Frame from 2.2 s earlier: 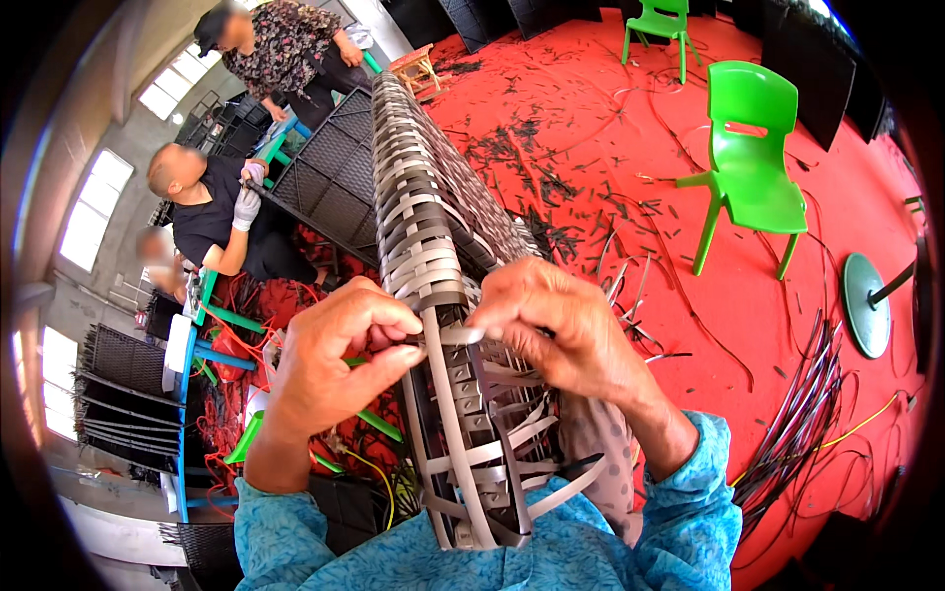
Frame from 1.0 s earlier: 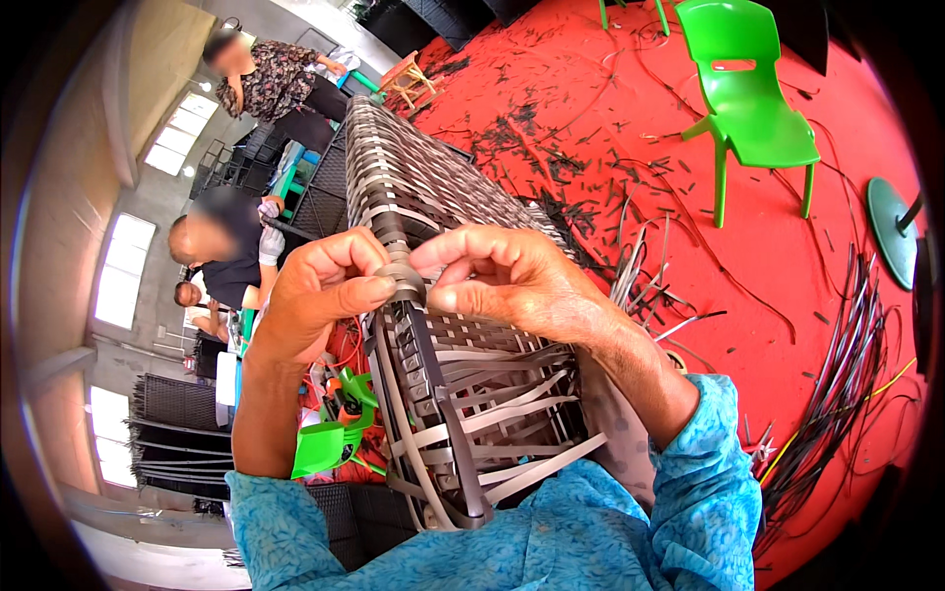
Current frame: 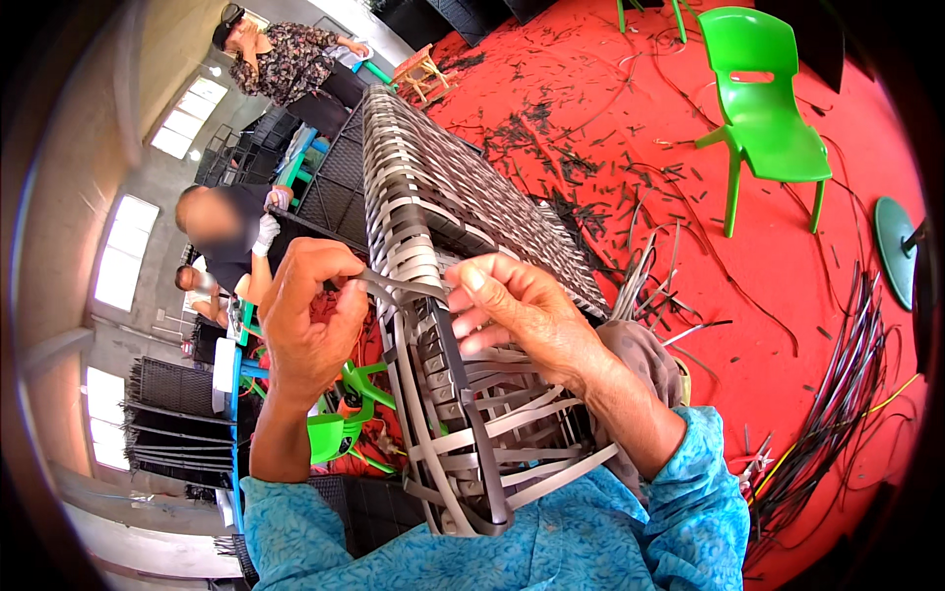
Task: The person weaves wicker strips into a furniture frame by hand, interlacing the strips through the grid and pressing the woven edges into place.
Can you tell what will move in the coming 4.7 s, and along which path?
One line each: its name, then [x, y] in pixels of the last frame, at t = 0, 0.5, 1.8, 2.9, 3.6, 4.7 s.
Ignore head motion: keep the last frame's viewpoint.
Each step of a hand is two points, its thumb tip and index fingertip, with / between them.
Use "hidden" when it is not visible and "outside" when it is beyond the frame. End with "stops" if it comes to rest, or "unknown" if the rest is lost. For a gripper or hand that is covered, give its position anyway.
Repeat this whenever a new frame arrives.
woven wicker furniture frame: [458, 281] [425, 293] [445, 273] [436, 274] [397, 287] [432, 290]
dark wicker strip: [399, 288] [430, 281] [437, 342] [414, 305] [406, 340] [390, 257]
left hand: [353, 278]/[356, 262] [410, 362]/[400, 326] [426, 381]/[408, 367] [389, 311]/[373, 307] [391, 373]/[396, 330] [490, 366]/[493, 346]
right hand: [469, 266]/[448, 287] [459, 265]/[445, 293] [499, 262]/[482, 270] [486, 266]/[465, 277] [438, 325]/[417, 314] [418, 317]/[400, 288]

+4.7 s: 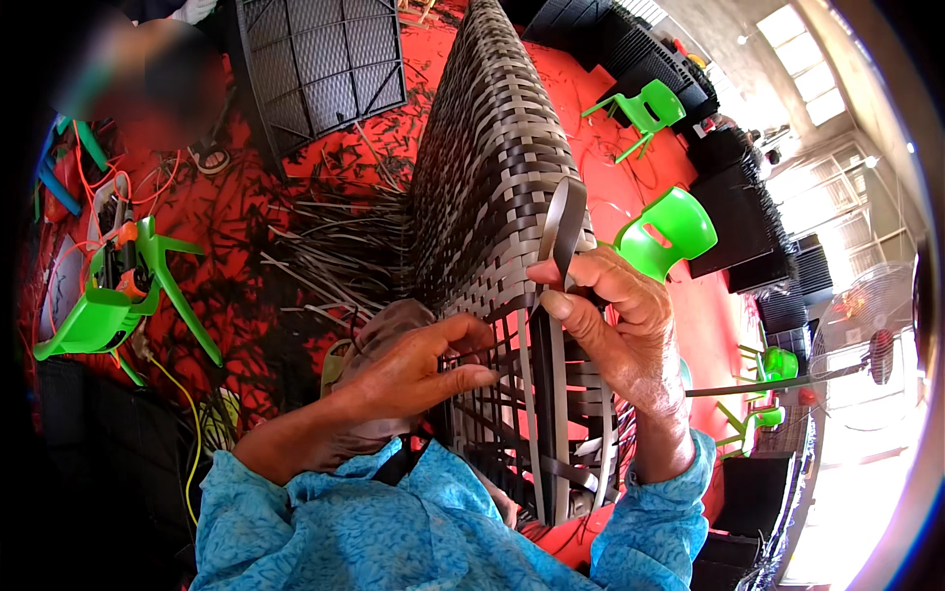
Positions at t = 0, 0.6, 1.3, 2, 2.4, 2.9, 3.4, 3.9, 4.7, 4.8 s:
woven wicker furniture frame: [499, 259] [503, 251] [522, 260] [545, 264] [520, 256] [513, 252] [514, 253] [507, 255] [516, 250] [516, 249]
dark wicker strip: [564, 229] [441, 283] [537, 322] [539, 301] [500, 319] [522, 285] [491, 294] [447, 302] [472, 306] [466, 306]
left hand: [481, 353]/[479, 332] [339, 247]/[330, 247] [497, 331]/[498, 308] [497, 300]/[520, 282] [481, 328]/[510, 306] [483, 287]/[504, 282] [445, 335]/[447, 307] [393, 287]/[402, 283] [409, 314]/[430, 294] [409, 314]/[430, 293]
right hand: [544, 300]/[546, 261] [554, 347]/[558, 324] [593, 334]/[591, 269] [609, 297]/[601, 256] [572, 302]/[533, 284] [569, 307]/[519, 271] [587, 286]/[547, 270] [599, 288]/[564, 262] [585, 278]/[539, 250] [573, 272]/[536, 242]

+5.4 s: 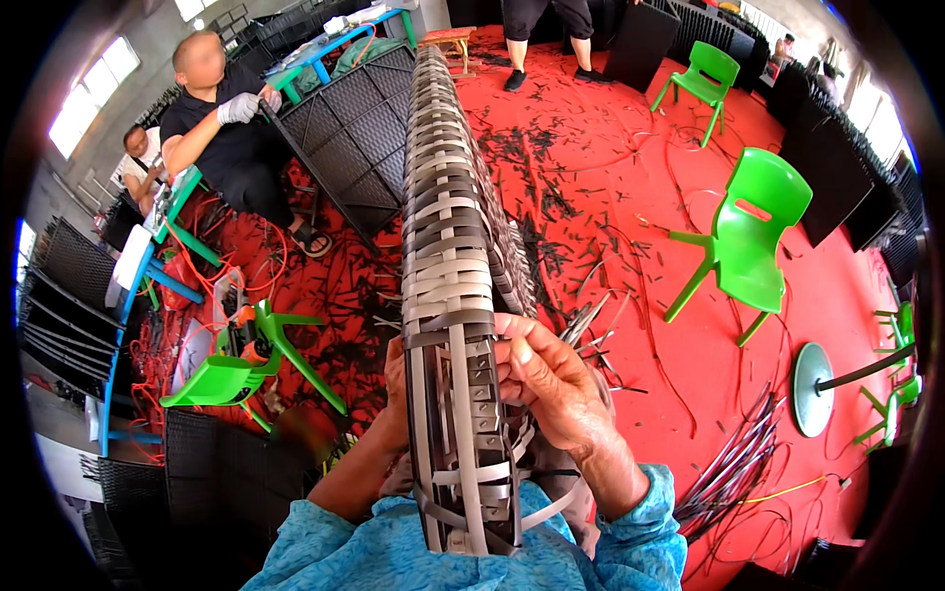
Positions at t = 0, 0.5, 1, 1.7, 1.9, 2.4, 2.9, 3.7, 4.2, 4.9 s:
woven wicker furniture frame: [458, 281] [451, 293] [446, 300] [487, 301] [483, 302] [478, 312] [481, 311] [475, 299] [456, 283] [420, 285]
dark wicker strip: [443, 335] [383, 327] [329, 345] [358, 344] [382, 338] [370, 345] [377, 350] [365, 350] [392, 343] [409, 340]
left hand: [477, 359]/[476, 339] [439, 381]/[438, 359] [387, 386]/[380, 364] [275, 331]/[271, 300] [356, 348]/[367, 327] [346, 351]/[354, 336] [352, 346]/[356, 328] [329, 342]/[339, 331] [337, 343]/[326, 308] [359, 369]/[383, 336]
right hand: [523, 338]/[486, 314] [500, 378]/[498, 328] [424, 373]/[404, 356] [419, 384]/[394, 352] [419, 388]/[389, 349] [412, 401]/[384, 352] [412, 402]/[391, 351] [423, 363]/[386, 325] [463, 358]/[429, 315] [455, 314]/[414, 315]

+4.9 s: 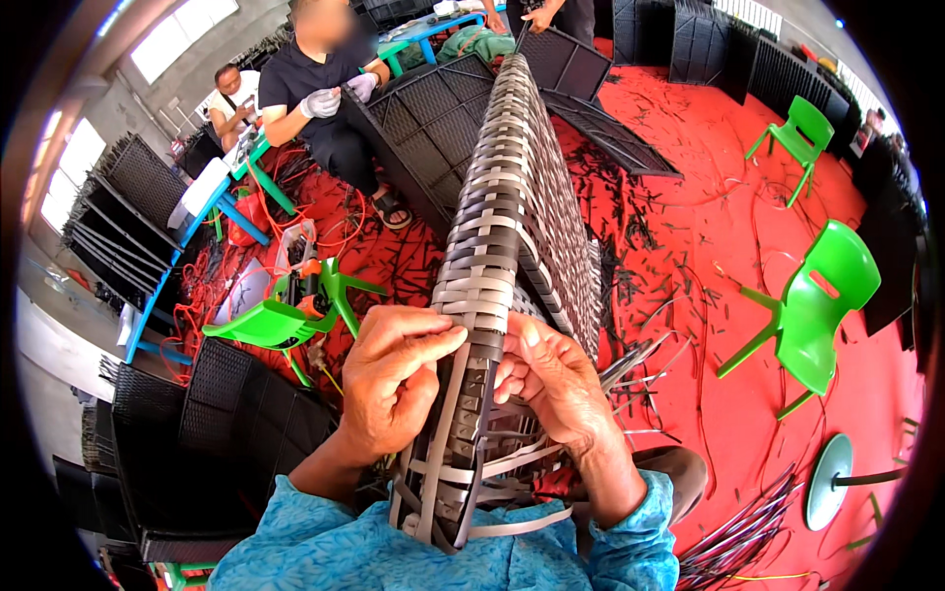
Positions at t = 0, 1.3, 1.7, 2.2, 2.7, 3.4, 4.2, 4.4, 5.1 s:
woven wicker furniture frame: [505, 288] [490, 269] [495, 266] [525, 252] stops
dark wicker strip: [481, 340] [492, 327] [504, 327] hidden hidden hidden hidden hidden hidden
left hand: [423, 355]/[458, 330] [452, 365]/[472, 323] [466, 368]/[482, 327] [536, 394]/[541, 339] [541, 402]/[532, 346] [542, 407]/[545, 344] [546, 411]/[552, 349] stops
right hand: [532, 325]/[490, 314] [511, 320]/[492, 307] [519, 322]/[506, 307] [591, 331]/[570, 317] [603, 343]/[578, 327] stops

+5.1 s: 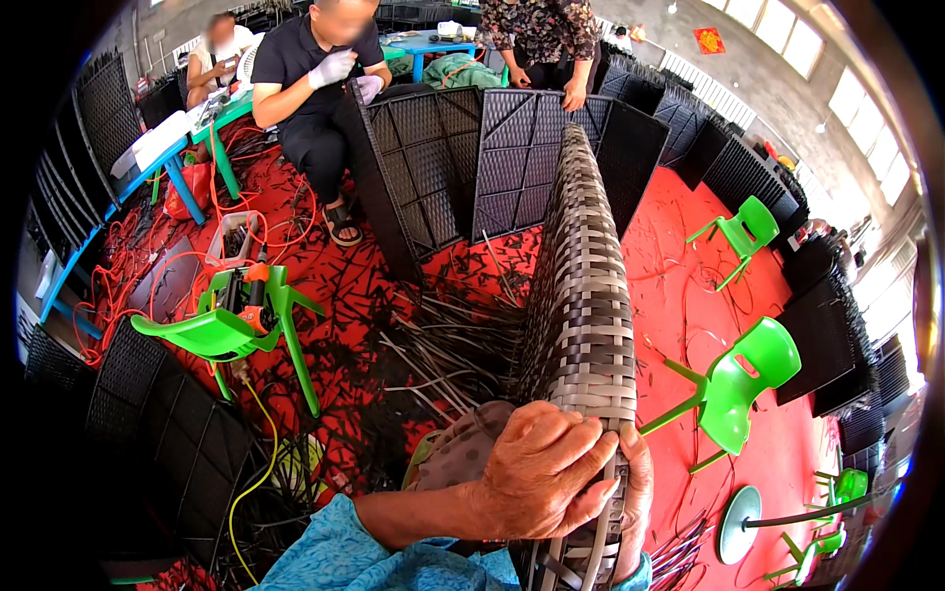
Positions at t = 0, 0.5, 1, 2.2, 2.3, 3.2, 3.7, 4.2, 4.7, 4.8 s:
woven wicker furniture frame: [582, 343] [582, 344] [585, 342] [544, 380] [542, 376] [541, 377] [558, 381] [558, 377] [548, 377] [546, 376]
left hand: [606, 483]/[611, 436] [604, 484]/[612, 435] [608, 482]/[613, 435] [543, 457]/[559, 423] [542, 457]/[558, 422] [537, 464]/[551, 428] [565, 457]/[582, 426] [553, 454]/[569, 420] [540, 456]/[555, 421] [537, 457]/[553, 420]
right hand: [628, 429]/[599, 407] [631, 428]/[597, 406] [629, 426]/[600, 406] [624, 411]/[574, 401] [616, 412]/[568, 402] [588, 450]/[604, 421] [592, 463]/[623, 420] [593, 465]/[623, 424] [584, 467]/[610, 432] [576, 469]/[606, 435]

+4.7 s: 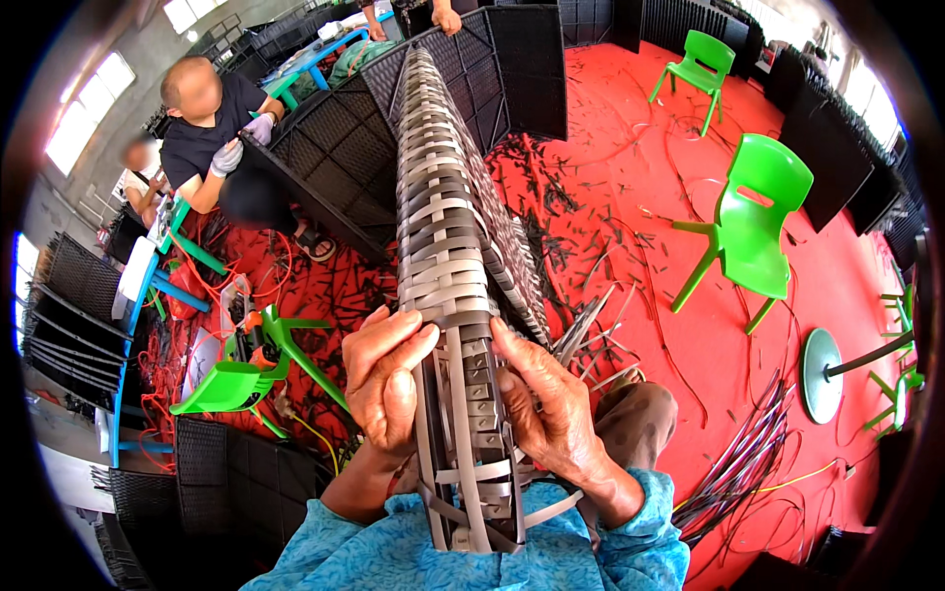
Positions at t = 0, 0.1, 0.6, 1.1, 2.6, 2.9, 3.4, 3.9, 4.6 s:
woven wicker furniture frame: [455, 288] [453, 287] [501, 273] [508, 243] [515, 279] [520, 289] stops
dark wicker strip: [464, 322] [459, 322] [515, 307] hidden [511, 335] [515, 337] [370, 335] [420, 299] [699, 257]
left hand: [401, 372]/[428, 330] [396, 374]/[426, 330] [473, 350]/[489, 315] [583, 359]/[575, 301] [431, 336]/[429, 322] [432, 342]/[431, 328] [314, 298]/[299, 278] [539, 441]/[539, 434] [558, 500]/[579, 489]
right hand: [504, 371]/[495, 321] [499, 376]/[491, 327] [605, 331]/[586, 266] [693, 327]/[634, 266] [634, 320]/[652, 240] [633, 340]/[661, 241] [344, 179]/[404, 185] [325, 194]/[335, 207] unknown

